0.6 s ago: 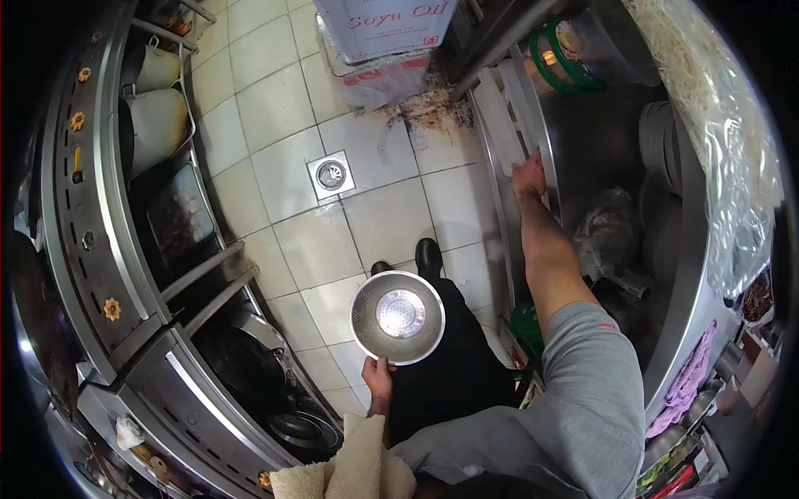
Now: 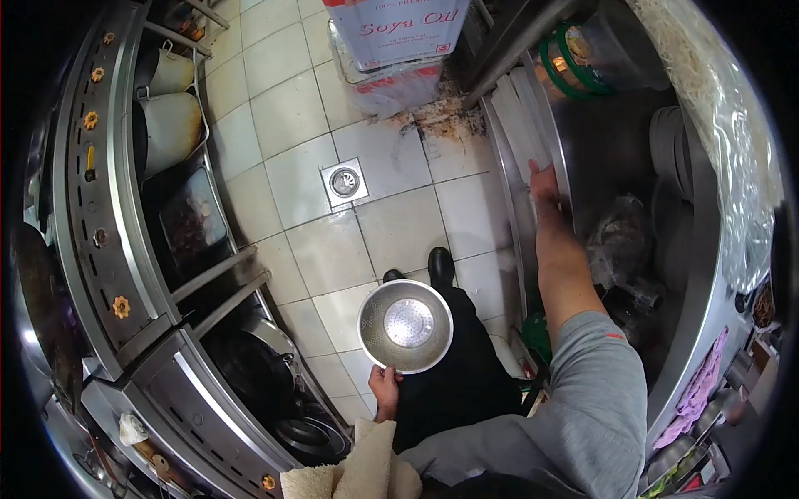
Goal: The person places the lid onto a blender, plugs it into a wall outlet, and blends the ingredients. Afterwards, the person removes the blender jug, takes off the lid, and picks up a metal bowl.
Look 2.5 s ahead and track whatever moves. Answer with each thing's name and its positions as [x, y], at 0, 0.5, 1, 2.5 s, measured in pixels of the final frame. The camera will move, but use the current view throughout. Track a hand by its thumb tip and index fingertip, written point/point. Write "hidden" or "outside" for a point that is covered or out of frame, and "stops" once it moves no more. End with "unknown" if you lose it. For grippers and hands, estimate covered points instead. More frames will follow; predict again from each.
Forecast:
stainless steel bowl: [404, 327] [401, 324] [286, 438] outside
left hand: [390, 364]/[392, 368] [385, 363]/[387, 369] [310, 470]/[317, 473] outside
right hand: [529, 159]/[563, 155] [477, 234]/[492, 211] unknown

